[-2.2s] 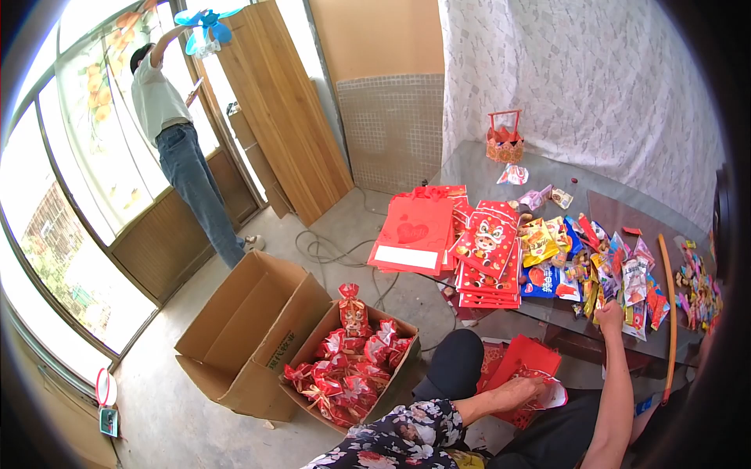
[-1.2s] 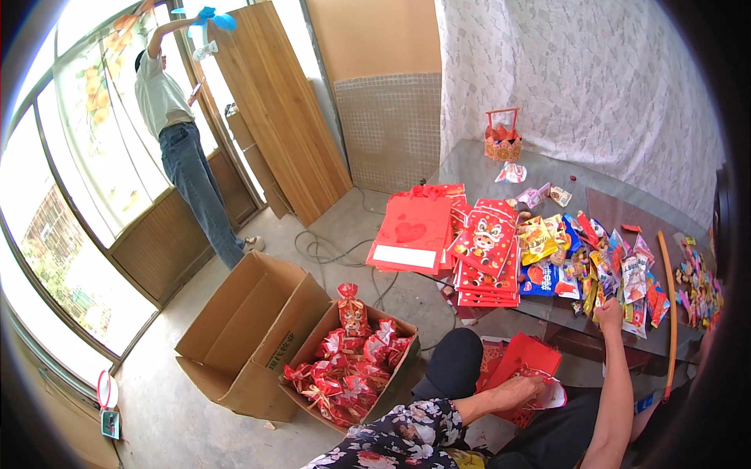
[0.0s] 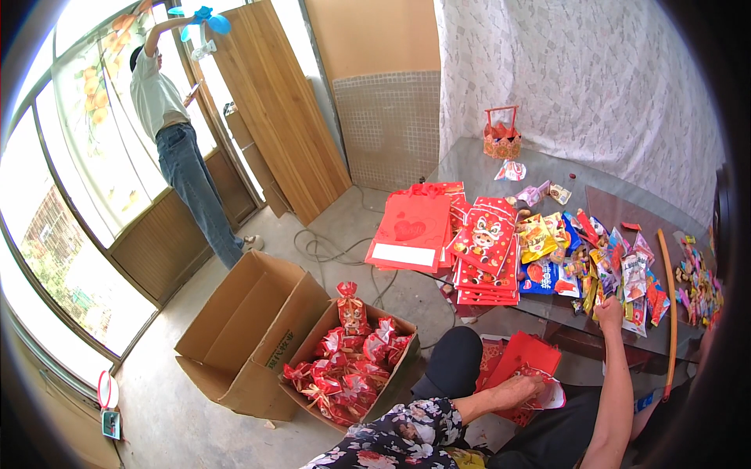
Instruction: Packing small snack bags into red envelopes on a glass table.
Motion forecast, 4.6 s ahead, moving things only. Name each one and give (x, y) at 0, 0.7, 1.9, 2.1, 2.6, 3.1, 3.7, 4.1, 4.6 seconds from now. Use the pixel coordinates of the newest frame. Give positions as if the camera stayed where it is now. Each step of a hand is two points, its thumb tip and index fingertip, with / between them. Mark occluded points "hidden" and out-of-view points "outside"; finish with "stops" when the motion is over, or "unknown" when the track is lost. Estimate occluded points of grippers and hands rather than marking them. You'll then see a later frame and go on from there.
red drawstring gift pouch with gold ribbon: (541, 392) (546, 397) (544, 383) (541, 381) (538, 381) (536, 382) (536, 383) (531, 378) (542, 371)
left hand: (533, 394)/(534, 391) (537, 401)/(538, 398) (528, 391)/(533, 387) (530, 391)/(533, 389) (514, 342)/(516, 335) (482, 303)/(484, 304) (440, 380)/(442, 382) (439, 367)/(434, 365) (442, 379)/(436, 376)
right hand: (596, 308)/(605, 309) (602, 313)/(607, 315) (565, 370)/(570, 368) (557, 370)/(566, 362) (559, 364)/(559, 359) (553, 364)/(557, 365) (559, 372)/(561, 373) (555, 371)/(556, 371) (561, 362)/(563, 361)

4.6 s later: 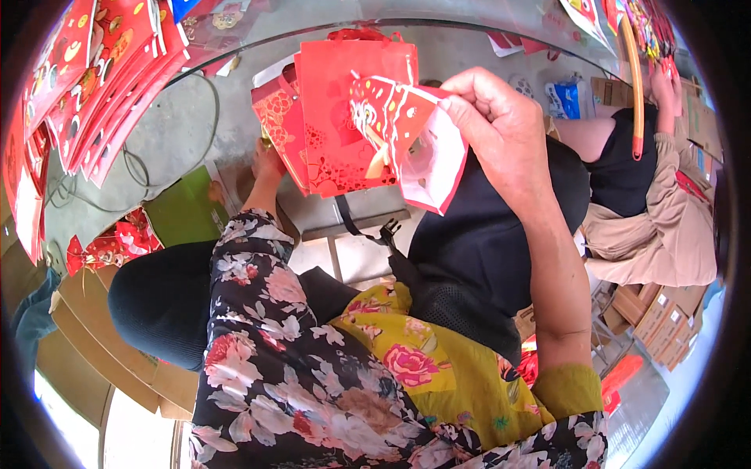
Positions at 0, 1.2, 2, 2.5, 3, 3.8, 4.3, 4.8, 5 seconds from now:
red drawstring gift pouch with gold ribbon: (407, 138) (415, 137) (398, 133) (401, 138) (386, 116) (410, 115) (399, 108) (393, 120) (401, 124)
slim gold snack packet: (265, 143) (265, 143) (233, 126) (235, 163) hidden hidden hidden hidden hidden
left hand: (271, 141)/(265, 139) (271, 143)/(266, 138) (251, 150)/(247, 141) (247, 137)/(242, 141) (223, 116)/(214, 102) (413, 110)/(408, 95) (390, 114)/(388, 88) (378, 131)/(376, 116) (380, 124)/(371, 115)
right hand: (448, 108)/(449, 100) (445, 101)/(447, 95) (432, 114)/(437, 108) (428, 102)/(428, 99) (395, 66)/(398, 66) (416, 65)/(417, 62) (402, 63)/(409, 61) (406, 61)/(411, 56) (406, 62)/(414, 58)

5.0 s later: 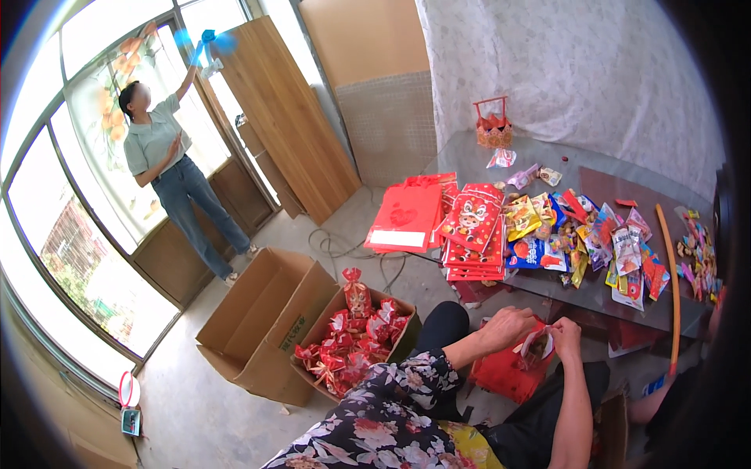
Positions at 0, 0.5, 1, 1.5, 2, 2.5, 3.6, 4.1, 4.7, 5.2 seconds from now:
left hand: (529, 330)/(528, 326) (529, 334)/(529, 330) (529, 334)/(528, 331) (526, 336)/(527, 332) (526, 338)/(526, 333) (529, 339)/(528, 336) (524, 363)/(528, 360) (367, 204)/(342, 180) (224, 137)/(200, 139) (498, 290)/(506, 282)

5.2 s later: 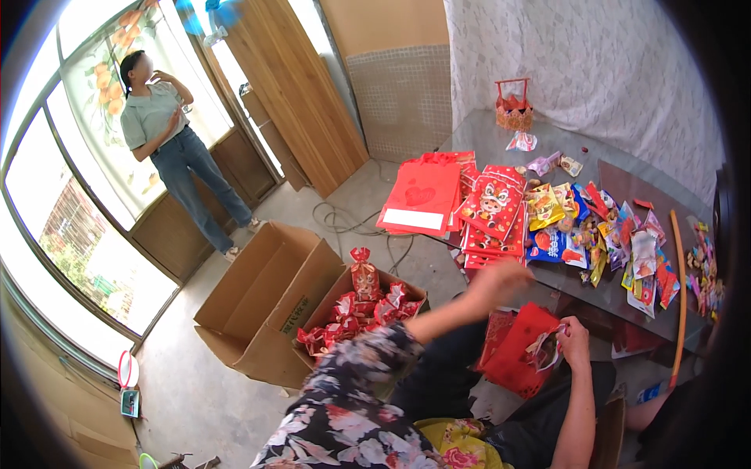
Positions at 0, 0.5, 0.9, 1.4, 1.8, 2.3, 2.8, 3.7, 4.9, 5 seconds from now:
left hand: (519, 283)/(529, 275) (537, 350)/(541, 347) (540, 357)/(541, 354) (531, 335)/(535, 335) (524, 346)/(529, 345) (526, 343)/(530, 342) (528, 342)/(530, 341) (531, 347)/(533, 346) (524, 336)/(529, 335) (528, 333)/(532, 331)
right hand: (559, 336)/(564, 323) (560, 335)/(562, 322) (565, 338)/(571, 329) (563, 329)/(568, 319) (561, 329)/(565, 317) (587, 298)/(590, 292) (581, 284)/(589, 279) (583, 241)/(582, 233) (557, 356)/(551, 357) (544, 365)/(538, 369)

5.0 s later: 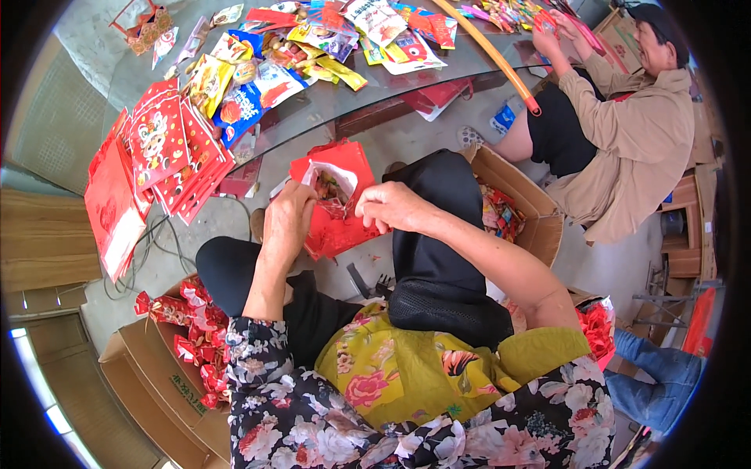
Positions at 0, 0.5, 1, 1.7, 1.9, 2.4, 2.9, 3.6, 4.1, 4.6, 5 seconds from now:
red drawstring gift pouch with gold ribbon: (330, 192) (324, 215) (317, 191) (318, 195) (314, 188) (319, 185) (315, 184) (315, 198) (313, 192) (312, 194) (318, 201)
left hand: (311, 203)/(312, 197) (319, 184)/(317, 180) (316, 189)/(314, 184) (311, 187)/(304, 181) (300, 207)/(301, 210) (319, 194)/(336, 198) (311, 191)/(329, 190) (308, 192)/(320, 192) (313, 195)/(323, 194) (309, 196)/(319, 191) (314, 203)/(320, 201)
right hand: (362, 209)/(362, 216) (336, 192)/(337, 204) (325, 206)/(327, 209) (322, 212)/(326, 215) (322, 205)/(327, 208) (333, 212)/(334, 219) (329, 216)/(328, 219) (346, 256)/(353, 257) (328, 199)/(325, 199) (330, 227)/(334, 234) (333, 231)/(335, 232)

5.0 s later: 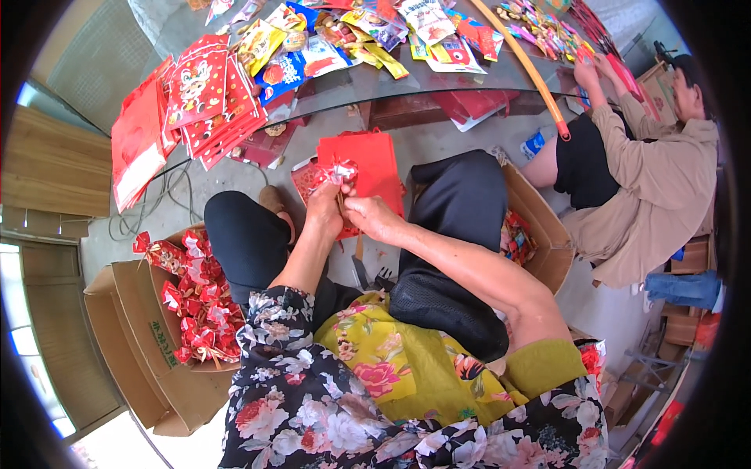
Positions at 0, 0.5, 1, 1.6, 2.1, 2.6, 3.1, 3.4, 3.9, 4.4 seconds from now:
red drawstring gift pouch with gold ribbon: (339, 179) (339, 177) (345, 174) (345, 177) (346, 183) (350, 186) (349, 189) stops
right hand: (347, 211)/(349, 213) (347, 206)/(352, 209) (354, 184)/(353, 184) (359, 170)/(355, 168) (350, 173)/(346, 171) (344, 185)/(336, 178) (348, 178)/(346, 177) (349, 179)/(349, 176) (353, 173)/(353, 175) (354, 175)/(354, 176)

